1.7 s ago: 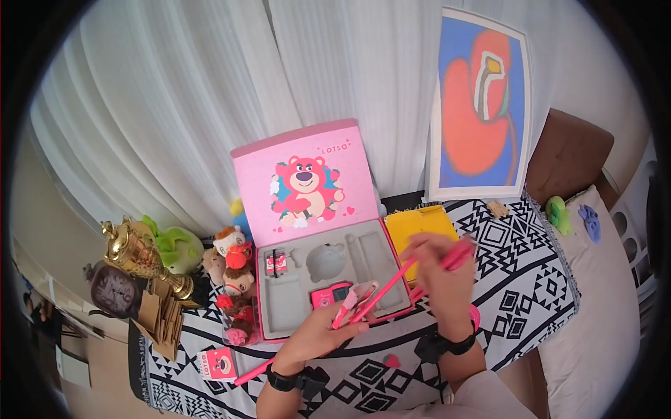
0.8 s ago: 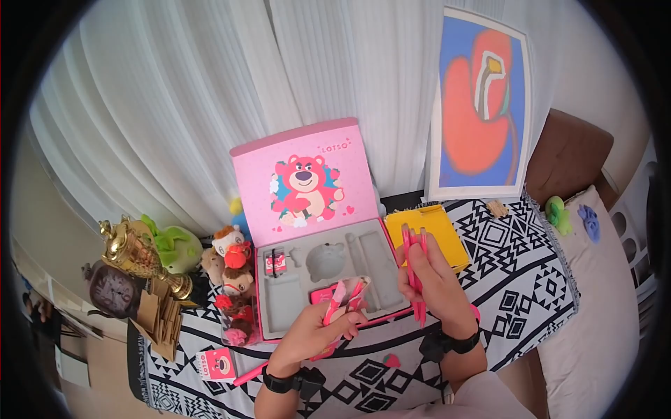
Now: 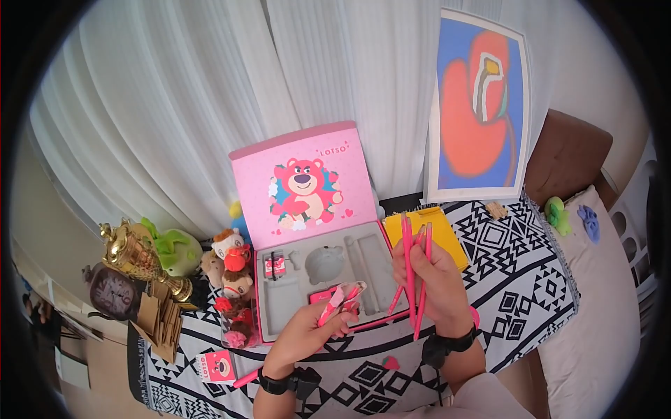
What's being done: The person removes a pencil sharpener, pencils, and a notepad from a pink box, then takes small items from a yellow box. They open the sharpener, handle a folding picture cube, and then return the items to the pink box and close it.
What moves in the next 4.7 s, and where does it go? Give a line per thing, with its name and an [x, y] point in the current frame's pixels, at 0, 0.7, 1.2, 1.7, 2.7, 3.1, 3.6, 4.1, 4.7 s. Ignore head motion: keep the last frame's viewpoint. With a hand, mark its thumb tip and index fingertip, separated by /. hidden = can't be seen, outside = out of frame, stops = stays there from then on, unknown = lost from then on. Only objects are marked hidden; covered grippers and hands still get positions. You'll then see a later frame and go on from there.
pink Lotso pencil carton: [333, 314] [344, 322] [334, 323] [329, 314] [337, 326] [345, 333] [340, 322] [339, 323] [345, 324]
bunch of pink pencils: [413, 274] [429, 266] [400, 287] [413, 286] [429, 266] [403, 273] [412, 281] [413, 283] [432, 275]
left hand: [347, 314]/[352, 314] [363, 335]/[364, 332] [353, 322]/[361, 324] [339, 313]/[351, 314] [355, 327]/[360, 324] [364, 324]/[372, 328] [353, 313]/[368, 315] [352, 314]/[367, 318] [359, 319]/[370, 324]
right hand: [412, 247]/[394, 250] [432, 234]/[422, 232] [378, 265]/[372, 257] [434, 229]/[407, 256] [433, 232]/[415, 254] [383, 271]/[376, 260] [399, 255]/[384, 258] [410, 250]/[397, 263] [460, 230]/[439, 243]

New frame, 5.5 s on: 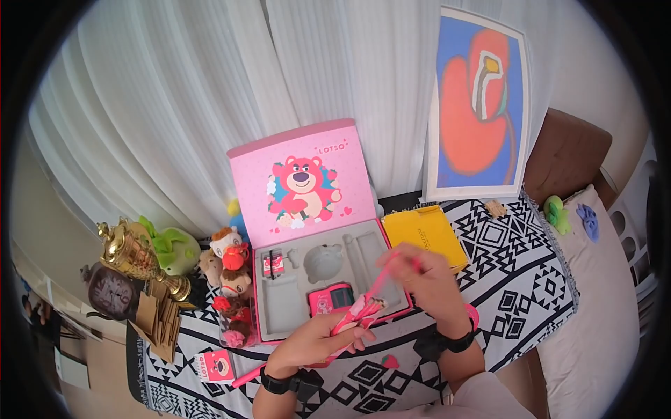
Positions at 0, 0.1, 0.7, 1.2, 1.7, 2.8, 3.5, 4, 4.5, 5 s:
pink Lotso pencil carton: [349, 324] [343, 326] [343, 318] [357, 324] [340, 325] [354, 330] [372, 262] [377, 268] stops
bunch of pink pencils: [404, 266] [389, 281] [426, 277] [415, 269] hidden hidden hidden hidden hidden hidden
left hand: [361, 328]/[370, 324] [360, 325]/[369, 326] [354, 317]/[364, 319] [366, 335]/[371, 335] [355, 319]/[366, 322] [328, 318]/[323, 301] [347, 329]/[338, 314] [371, 341]/[370, 338] [373, 339]/[374, 340] [378, 344]/[374, 339]
right hand: [396, 259]/[382, 261] [369, 279]/[358, 271] [453, 231]/[425, 254] [449, 227]/[426, 251] [356, 291]/[351, 253] [360, 360]/[358, 330] [362, 281]/[377, 259] [387, 361]/[392, 335] [390, 368]/[384, 355] [377, 359]/[381, 345]

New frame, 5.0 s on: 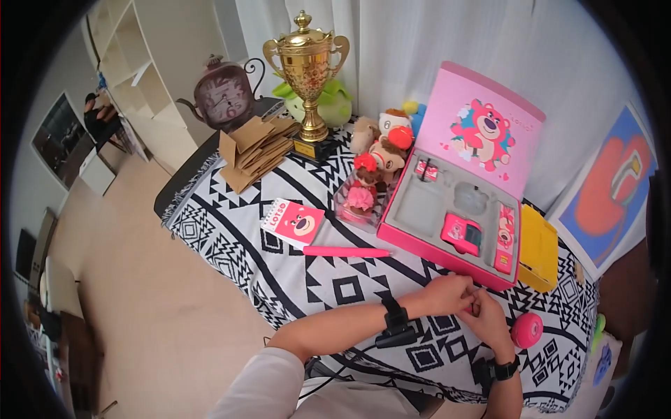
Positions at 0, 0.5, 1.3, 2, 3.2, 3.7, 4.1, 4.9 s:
pink pen-shaped electric eraser: [346, 251] [346, 251] [459, 300] [493, 281] [493, 224] [491, 229] stops
round pink mini desk vacuum: [526, 330] [526, 330] [526, 330] [526, 330] [526, 330] [526, 330] [524, 328] [461, 296]
left hand: [471, 300]/[467, 294] [375, 288]/[380, 263] [464, 295]/[467, 285] [460, 294]/[462, 296] [459, 296]/[460, 298] [459, 296]/[460, 298] [460, 297]/[460, 299] [464, 299]/[468, 278]
right hand: [459, 315]/[472, 303] [462, 307]/[471, 303] [470, 307]/[472, 302] [483, 297]/[502, 271] [481, 247]/[496, 230] [494, 286]/[515, 258] [510, 337]/[541, 306] [453, 320]/[480, 266]

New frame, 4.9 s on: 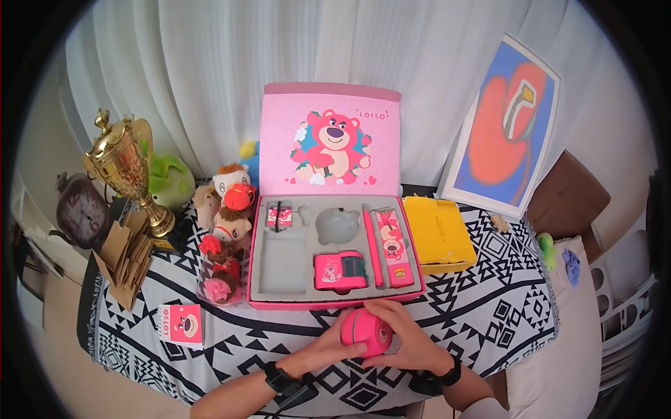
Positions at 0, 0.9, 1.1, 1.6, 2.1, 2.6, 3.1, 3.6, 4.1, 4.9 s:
round pink mini desk vacuum: [366, 333] [367, 337] [366, 338] [361, 352] [373, 324] [365, 332] [356, 312] [346, 241] [337, 226] [340, 219]
left hand: [366, 341]/[367, 311] [367, 361]/[368, 309] [365, 359]/[370, 311] [354, 325]/[378, 336] [356, 335]/[381, 326] [355, 343]/[381, 338] [325, 302]/[375, 304] [327, 296]/[374, 319] [332, 296]/[371, 321] [339, 300]/[371, 324]
right hand: [364, 365]/[366, 306] [367, 366]/[368, 319] [366, 369]/[367, 318] [364, 387]/[360, 320] [360, 353]/[381, 294] [364, 368]/[360, 301] [345, 343]/[358, 279] [354, 265]/[347, 210] [356, 221]/[333, 195] [341, 218]/[333, 192]

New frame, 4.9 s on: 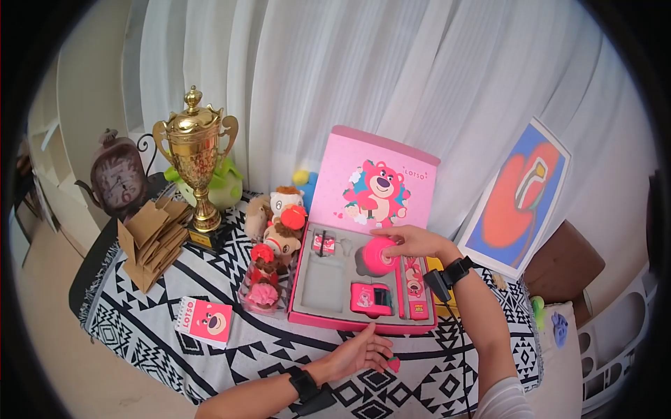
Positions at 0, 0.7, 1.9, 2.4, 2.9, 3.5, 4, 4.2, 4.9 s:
round pink mini desk vacuum: [380, 256] [371, 260] stops
left hand: [369, 323]/[391, 346] [370, 324]/[390, 348] [375, 330]/[389, 349] [374, 329]/[389, 350] [374, 330]/[389, 351] [375, 331]/[389, 351] [378, 332]/[389, 351] [381, 337]/[389, 352] [383, 347]/[389, 354]
right hand: [383, 254]/[376, 232] [363, 266]/[383, 248] [357, 267]/[383, 242] [364, 261]/[387, 241] [366, 263]/[384, 244] [367, 264]/[372, 249] [360, 273]/[367, 244] [358, 272]/[363, 243] [383, 272]/[360, 257]

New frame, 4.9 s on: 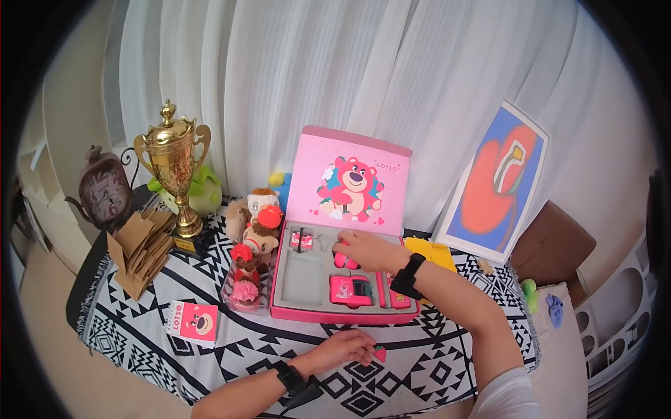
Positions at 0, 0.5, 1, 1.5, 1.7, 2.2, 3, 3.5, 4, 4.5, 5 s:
round pink mini desk vacuum: [347, 256] [377, 278] [354, 314] [365, 279] [355, 261] [354, 249] [346, 256] [347, 254] [349, 248] [348, 255] [347, 256]
left hand: [366, 337]/[374, 344] [349, 313]/[378, 331] [329, 280]/[369, 285] [372, 300]/[351, 244] [365, 276]/[342, 230] [322, 252]/[315, 243] [320, 254]/[315, 248] [323, 254]/[315, 248] [322, 254]/[313, 248] [325, 259]/[316, 252] [330, 260]/[322, 252]
right hand: [361, 264]/[337, 250] [385, 301]/[367, 267] [359, 353]/[355, 299] [385, 294]/[379, 249] [375, 260]/[364, 235] [346, 258]/[363, 228] [345, 263]/[356, 241] [345, 262]/[354, 234] [349, 239]/[367, 243] [360, 249]/[357, 239] [354, 264]/[359, 260]

